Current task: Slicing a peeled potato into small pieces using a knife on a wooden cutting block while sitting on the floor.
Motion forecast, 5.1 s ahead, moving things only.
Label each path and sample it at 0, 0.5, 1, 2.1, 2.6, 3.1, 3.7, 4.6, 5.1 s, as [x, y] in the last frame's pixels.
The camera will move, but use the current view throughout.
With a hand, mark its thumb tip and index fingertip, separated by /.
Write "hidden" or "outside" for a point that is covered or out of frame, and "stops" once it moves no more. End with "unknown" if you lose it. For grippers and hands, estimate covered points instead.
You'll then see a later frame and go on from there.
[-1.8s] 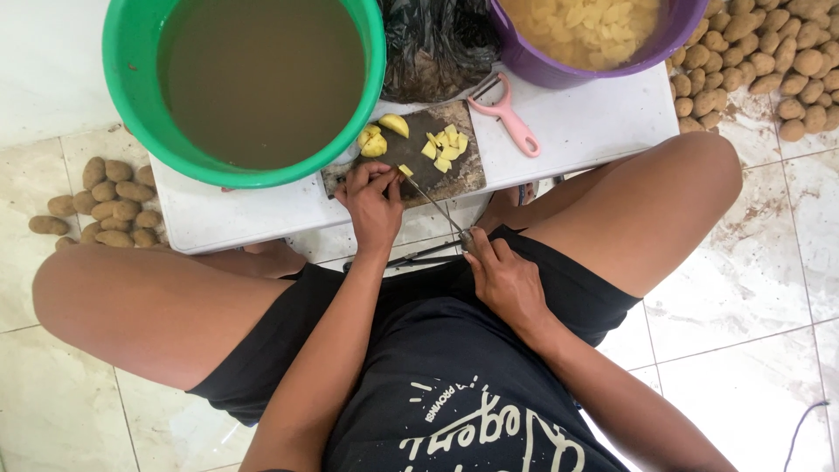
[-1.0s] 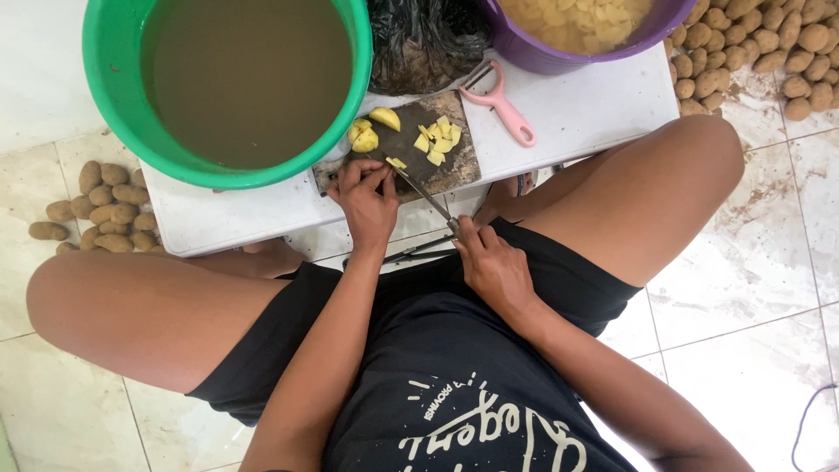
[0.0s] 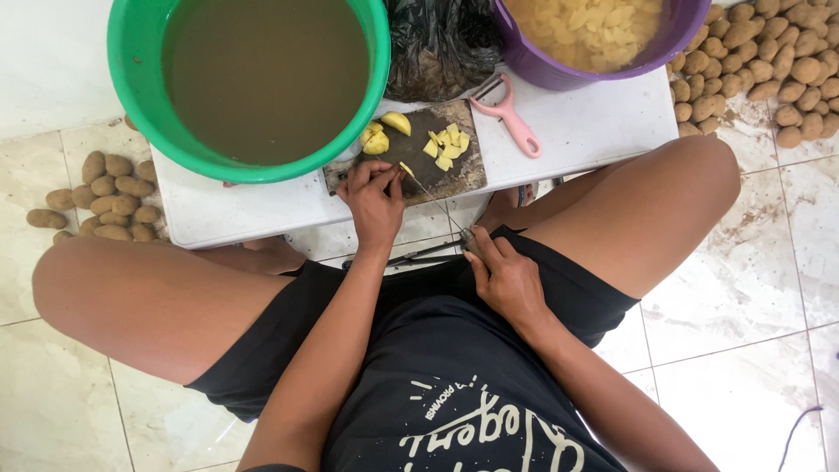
kitchen knife: [451, 219] [449, 217] [469, 224] [468, 218] [469, 211] [468, 211] [475, 206] [496, 218] [475, 212]
peeled potato wedge: [396, 122] [396, 122] [396, 122] [400, 126] [405, 129] [419, 136] [398, 179] [398, 178] [393, 187]
left hand: [396, 168]/[400, 167] [399, 169]/[400, 168] [408, 166]/[407, 168] [388, 148]/[395, 130] [399, 136]/[404, 115] [421, 142]/[416, 124] [396, 190]/[396, 173] [390, 165]/[396, 155] [382, 173]/[383, 164]
right hand: [470, 253]/[473, 227] [464, 248]/[467, 221] [487, 257]/[491, 229] [493, 253]/[490, 224] [489, 246]/[491, 216] [487, 246]/[490, 215] [496, 244]/[500, 215] [505, 260]/[517, 231] [484, 254]/[496, 228]

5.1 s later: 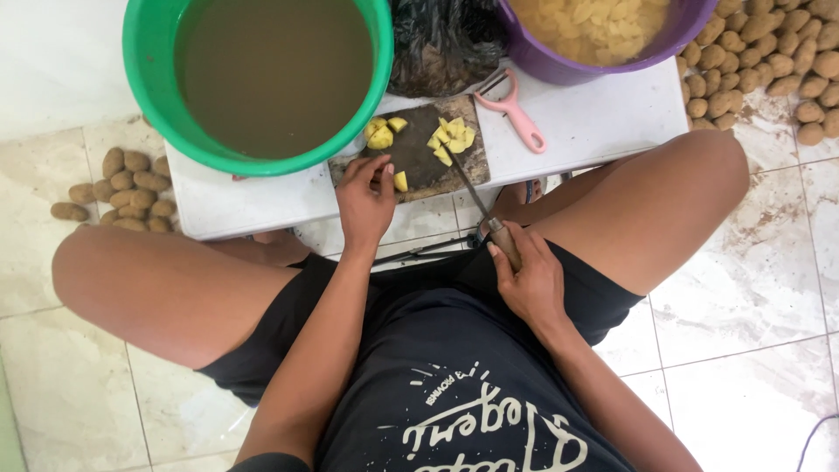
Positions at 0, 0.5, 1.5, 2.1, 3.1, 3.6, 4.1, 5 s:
kitchen knife: [481, 207] [470, 199] [465, 193] [459, 206] [466, 208] [465, 209] [465, 211] [454, 215]
peeled potato wedge: [400, 181] [406, 167] [411, 164] [411, 162] [406, 162] [404, 164] [403, 164] [410, 158]
left hand: [389, 167]/[391, 158] [398, 170]/[396, 154] [401, 163]/[409, 149] [405, 163]/[408, 150] [413, 166]/[402, 151] [400, 169]/[404, 156] [392, 169]/[404, 156] [407, 166]/[408, 165]
right hand: [489, 249]/[503, 223] [487, 242]/[497, 223] [482, 233]/[490, 219] [472, 240]/[481, 218] [473, 241]/[485, 219] [474, 239]/[484, 218] [474, 241]/[483, 219] [468, 246]/[477, 223]

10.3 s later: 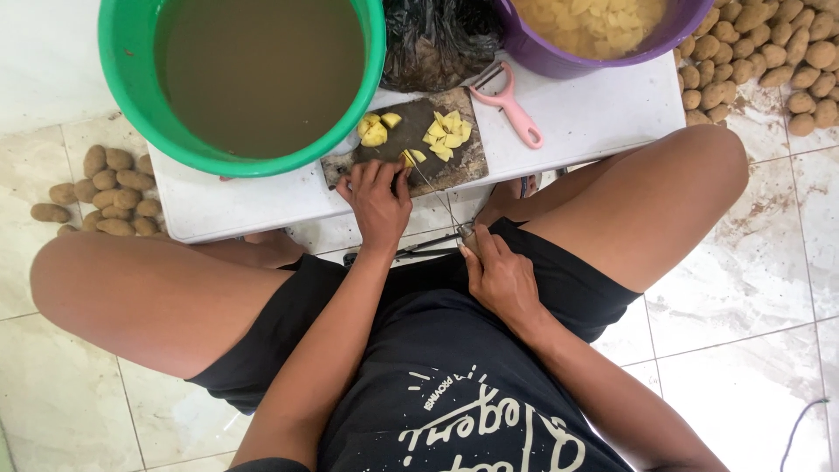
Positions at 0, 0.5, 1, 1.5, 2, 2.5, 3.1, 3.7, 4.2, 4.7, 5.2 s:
kitchen knife: [448, 212] [438, 199] [460, 216] [469, 214] [466, 215] [456, 216] [449, 213] [453, 208] [455, 213] [451, 213] [447, 212]
right hand: [465, 247]/[476, 224] [454, 233]/[464, 210] [481, 261]/[494, 237] [485, 258]/[497, 236] [478, 252]/[489, 231] [476, 255]/[483, 232] [467, 255]/[478, 229] [469, 250]/[481, 224] [470, 253]/[480, 227] [469, 252]/[475, 225] [464, 253]/[472, 224]

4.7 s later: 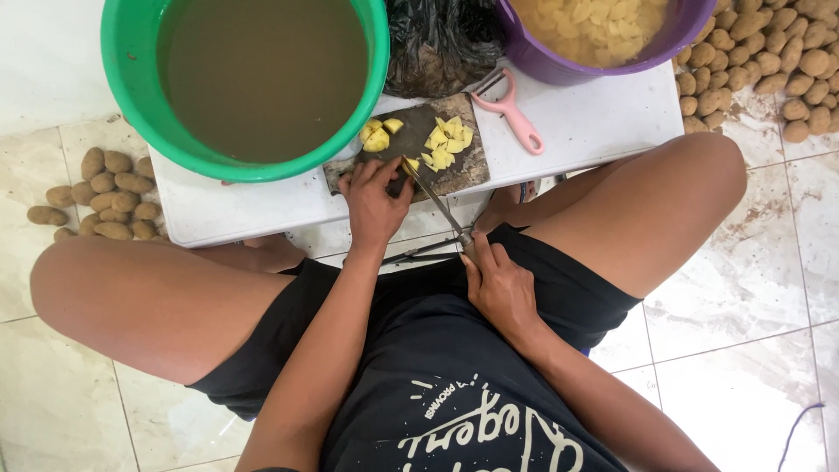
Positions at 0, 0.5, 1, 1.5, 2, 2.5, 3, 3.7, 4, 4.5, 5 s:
kitchen knife: [448, 216] [445, 215] [449, 212] [471, 219] [447, 217] [445, 219] [446, 220] [449, 215] [470, 228] [448, 215] [443, 219]
right hand: [467, 256]/[473, 229] [461, 257]/[470, 228] [465, 251]/[475, 226] [489, 254]/[500, 236] [463, 253]/[470, 229] [462, 255]/[468, 229] [462, 255]/[470, 229] [466, 258]/[477, 231] [485, 265]/[496, 246] [464, 254]/[477, 230] [461, 256]/[470, 227]

